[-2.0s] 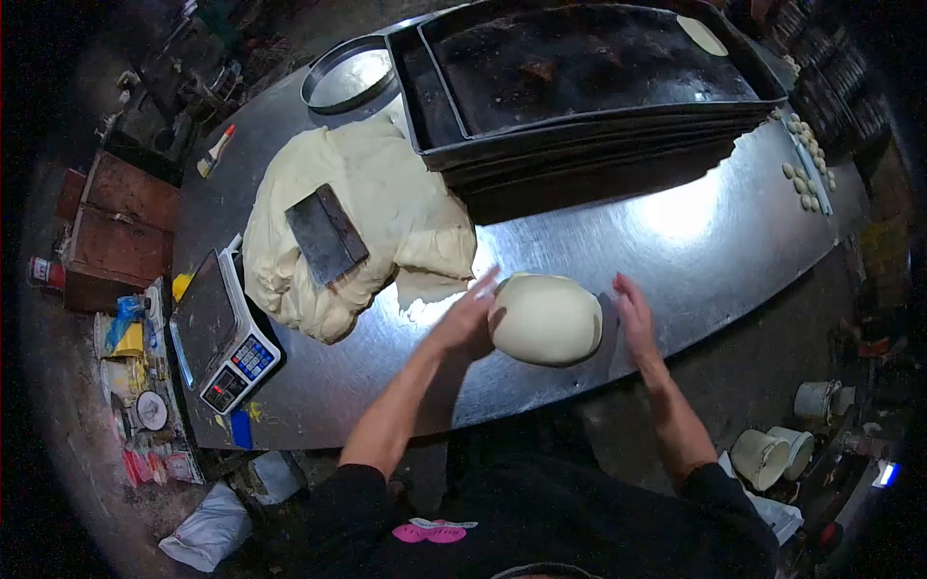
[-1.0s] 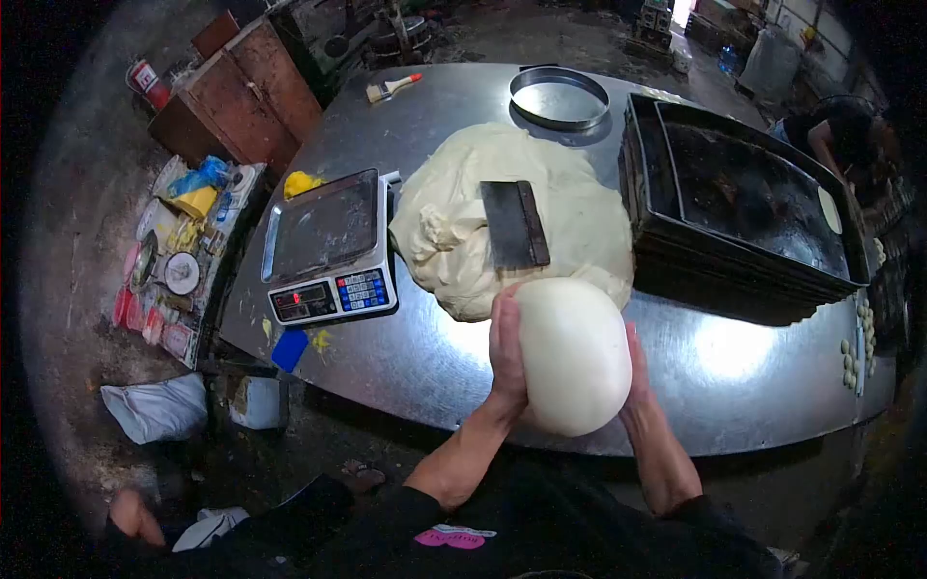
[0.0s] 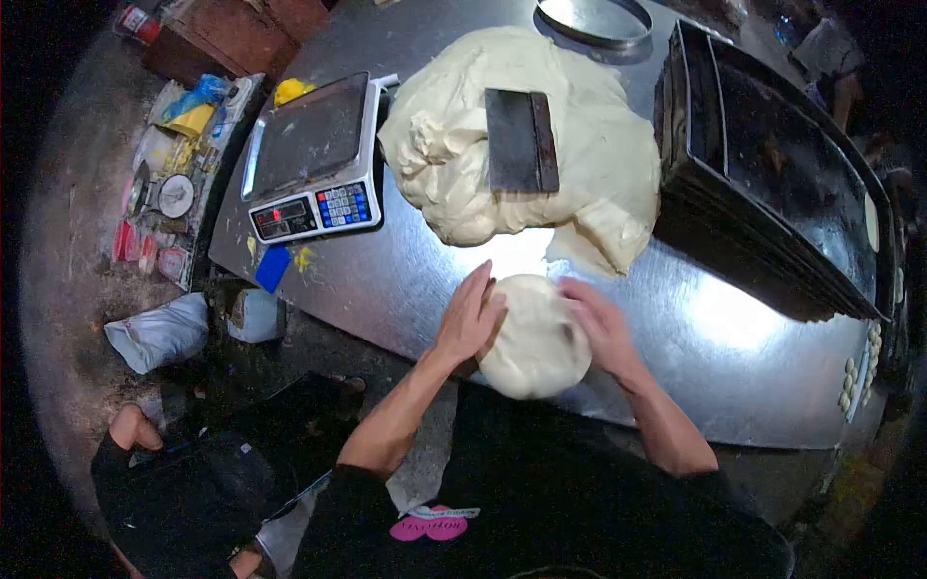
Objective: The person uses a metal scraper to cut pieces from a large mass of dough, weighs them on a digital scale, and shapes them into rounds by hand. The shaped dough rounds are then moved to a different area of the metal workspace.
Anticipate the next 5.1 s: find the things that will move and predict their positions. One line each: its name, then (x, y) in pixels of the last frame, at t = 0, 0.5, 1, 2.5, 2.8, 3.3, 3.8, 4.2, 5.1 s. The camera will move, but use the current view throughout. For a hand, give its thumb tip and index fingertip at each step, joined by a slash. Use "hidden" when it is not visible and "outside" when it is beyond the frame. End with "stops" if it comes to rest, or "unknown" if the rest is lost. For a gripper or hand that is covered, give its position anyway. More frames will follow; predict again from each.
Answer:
round dough ball: (532, 336) (537, 292) outside stops
round dough ball: hidden hidden hidden hidden hidden (427, 217) (428, 268) (394, 327) (278, 128)
metal dough scraper: (521, 140) (521, 140) (521, 140) (429, 116) (385, 166) (481, 109) (404, 217) (520, 288) (425, 297)
left hand: (505, 298)/(487, 261) (488, 249)/(493, 218) (341, 64)/(341, 50) (429, 173)/(406, 158) (441, 220)/(432, 213) (385, 219)/(361, 199) (393, 282)/(401, 263) (346, 322)/(372, 286) (246, 115)/(259, 106)
right hand: (561, 311)/(560, 284) (524, 266)/(549, 226) (512, 52)/(541, 54) (467, 131)/(472, 111) (419, 164)/(416, 154) (507, 121)/(529, 106) (431, 228)/(436, 212) (537, 279)/(553, 259) (279, 79)/(279, 97)

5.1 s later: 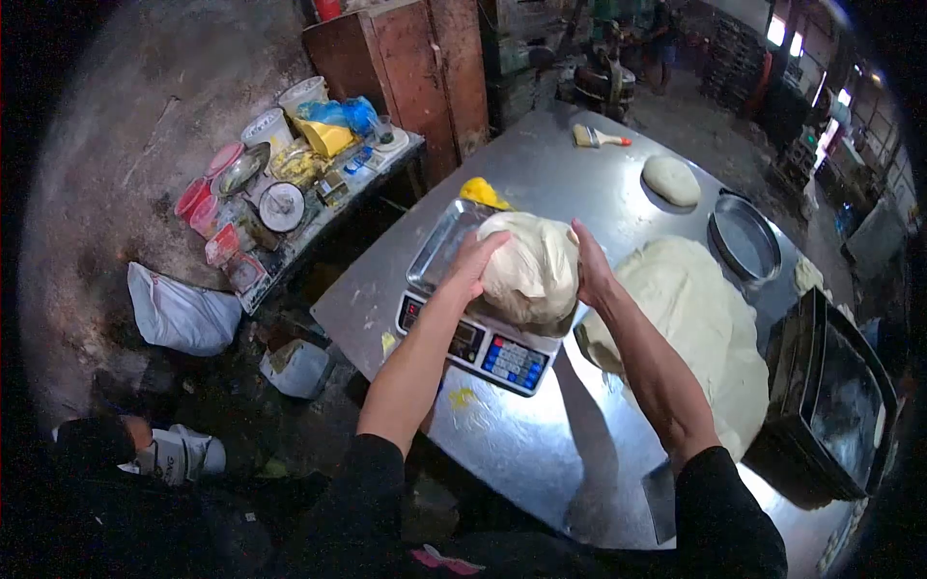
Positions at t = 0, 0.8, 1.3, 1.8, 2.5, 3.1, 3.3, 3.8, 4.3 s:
round dough ball: (527, 266) (521, 266) (521, 266) (521, 266) (521, 266) (521, 266) (521, 266) (522, 271) (553, 284)
metal dough scraper: (660, 502) (670, 496) (655, 505) (671, 366) (575, 435) (718, 391) stops
left hand: (510, 233)/(514, 225) (570, 475)/(569, 444) (568, 471)/(568, 443) (568, 308)/(560, 286) (629, 248)/(625, 226) (594, 491)/(601, 466) (558, 486)/(564, 463) (465, 265)/(466, 245) (486, 279)/(478, 254)
right hand: (567, 222)/(540, 231) (681, 509)/(701, 494) (665, 513)/(665, 503) (677, 391)/(691, 371) (597, 444)/(607, 423) (702, 351)/(711, 334) (580, 266)/(578, 229) (512, 254)/(504, 228) (585, 280)/(582, 254)

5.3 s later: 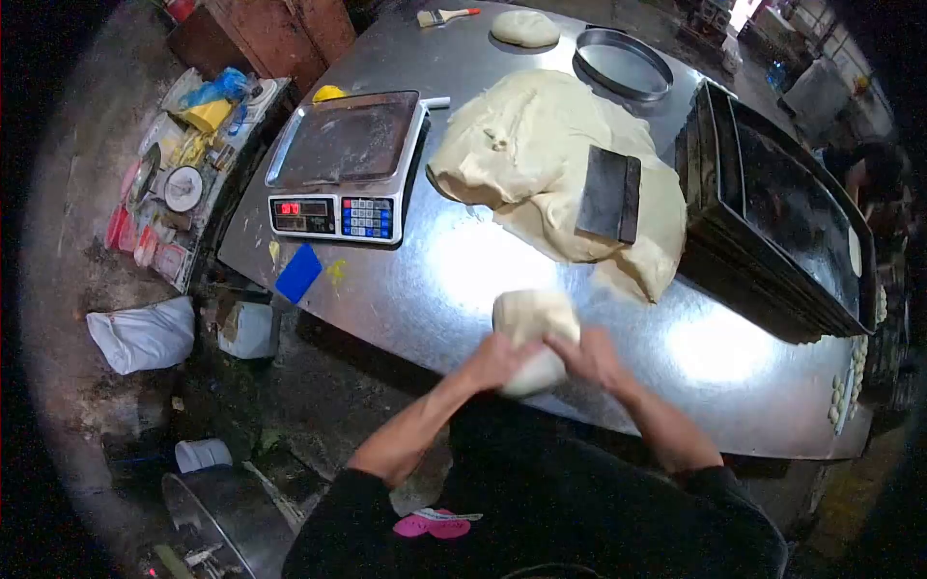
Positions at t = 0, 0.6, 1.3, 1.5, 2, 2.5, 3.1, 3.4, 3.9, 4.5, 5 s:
round dough ball: (535, 339) (572, 290) (555, 323) (571, 303) (541, 382) (569, 312) (542, 314) (570, 312) (500, 302) (517, 350) (517, 345)
left hand: (539, 353)/(529, 310) (571, 270)/(553, 249) (497, 260)/(489, 245) (545, 270)/(541, 255) (558, 356)/(551, 344) (555, 280)/(567, 280) (536, 334)/(552, 295) (613, 296)/(597, 257) (458, 277)/(493, 249) (545, 348)/(553, 314) (502, 272)/(491, 245)
right hand: (547, 335)/(558, 324) (569, 262)/(583, 238) (633, 314)/(626, 322) (591, 266)/(603, 248) (572, 361)/(574, 360) (610, 287)/(582, 282) (703, 329)/(708, 266) (674, 312)/(625, 297) (553, 265)/(562, 242) (486, 339)/(484, 303) (560, 285)/(563, 262)

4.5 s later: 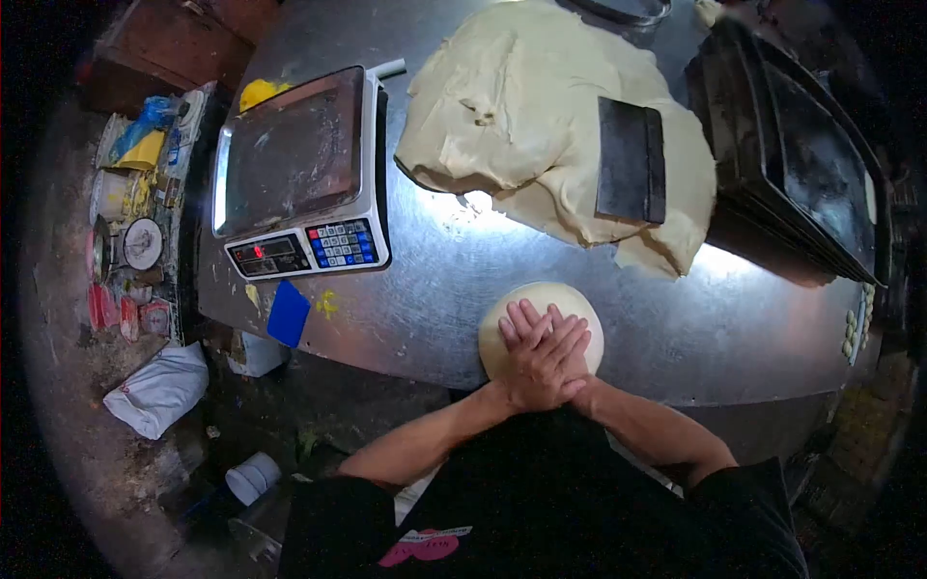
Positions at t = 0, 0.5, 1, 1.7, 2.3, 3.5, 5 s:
round dough ball: (540, 336) (536, 323) (532, 269) outside stops
metal dough scraper: (630, 161) (630, 161) (630, 161) (629, 162) (742, 205) outside (632, 34)
large dough mass: (553, 127) (553, 127) (553, 127) (553, 127) (553, 127) (546, 116) (584, 188)
left hand: (582, 373)/(586, 332) (525, 306)/(504, 265) (497, 284)/(483, 249) (425, 346)/(431, 331) (473, 197)/(474, 171) (504, 37)/(490, 29) (619, 121)/(580, 89)
right hand: (513, 357)/(503, 319) (596, 314)/(593, 274) (555, 307)/(568, 233) (646, 151)/(673, 163) (769, 217)/(760, 190) outside (639, 34)/(634, 24)

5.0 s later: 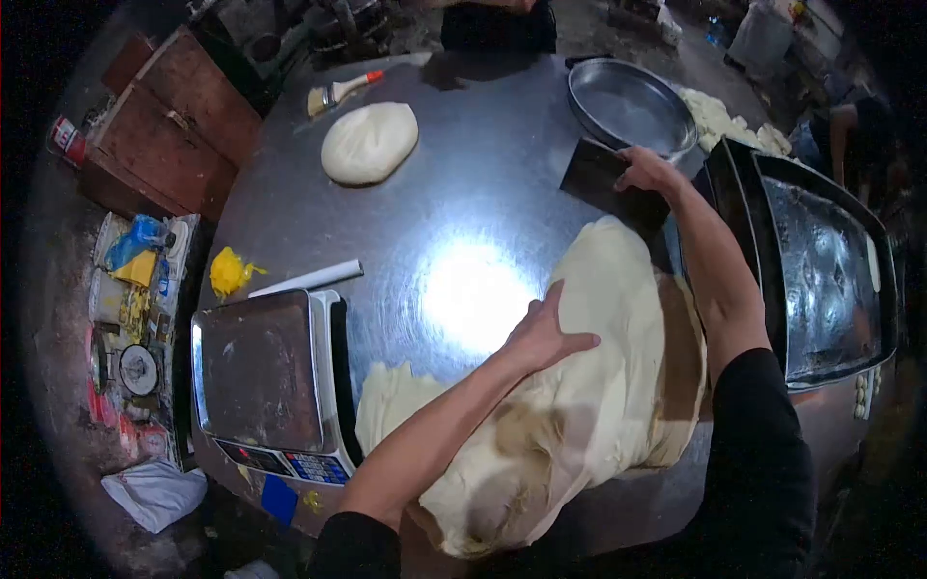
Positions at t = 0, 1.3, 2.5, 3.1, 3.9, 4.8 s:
metal dough scraper: (611, 184) (504, 249) (454, 437) (790, 467) (844, 290) (620, 341)
large dough mass: (558, 398) (486, 505) (510, 544) outside (598, 519) (524, 525)
stack of black baking trays: (797, 268) (797, 268) (797, 268) (814, 302) (791, 332) (791, 332)
left hand: (591, 342)/(550, 291) (425, 460)/(389, 420) outside/(419, 574) (803, 388)/(816, 395) (697, 386)/(668, 343) (608, 460)/(617, 450)
right hand: (619, 187)/(613, 169) (494, 247)/(507, 225) (486, 462)/(489, 439) (798, 520)/(818, 475) (852, 389)/(870, 334) (648, 360)/(634, 337)

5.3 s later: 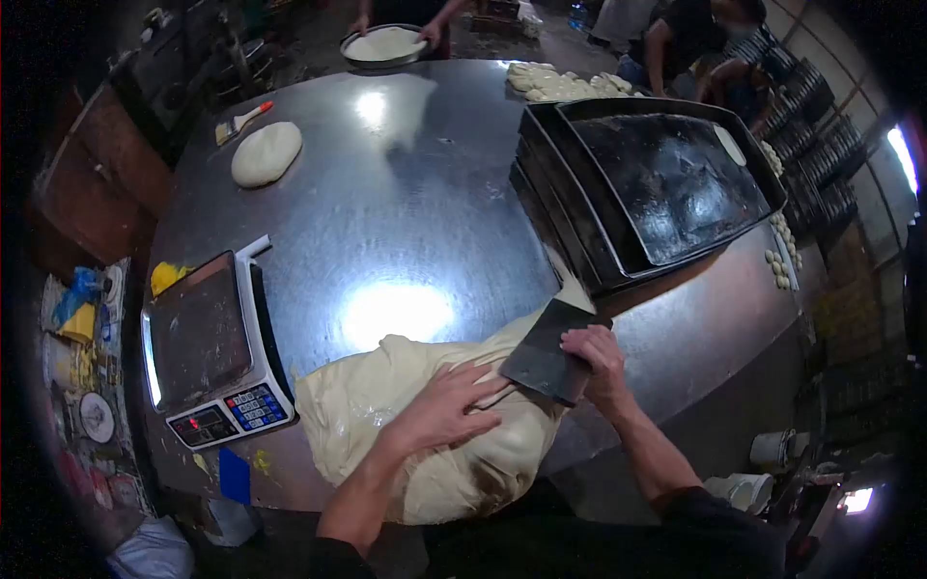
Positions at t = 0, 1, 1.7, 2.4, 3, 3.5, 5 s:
metal dough scraper: (552, 352) (590, 331) (540, 326) (556, 293) (594, 345) (641, 308) (641, 350)
large dough mass: (442, 420) (449, 413) (433, 412) (434, 421) (438, 412) (516, 400) (438, 400)
stack of black baking trays: (649, 188) (649, 188) (649, 188) (649, 188) (649, 188) (653, 193) (634, 201)
left hand: (495, 415)/(506, 377) (441, 404)/(455, 385) (391, 442)/(403, 412) (384, 453)/(396, 427) (367, 432)/(364, 384) (579, 245)/(580, 252) (397, 514)/(407, 484)
right hand: (570, 355)/(571, 344) (589, 360)/(597, 340) (549, 330)/(555, 316) (565, 317)/(572, 305) (603, 366)/(608, 347) (670, 300)/(655, 286) (646, 333)/(640, 332)

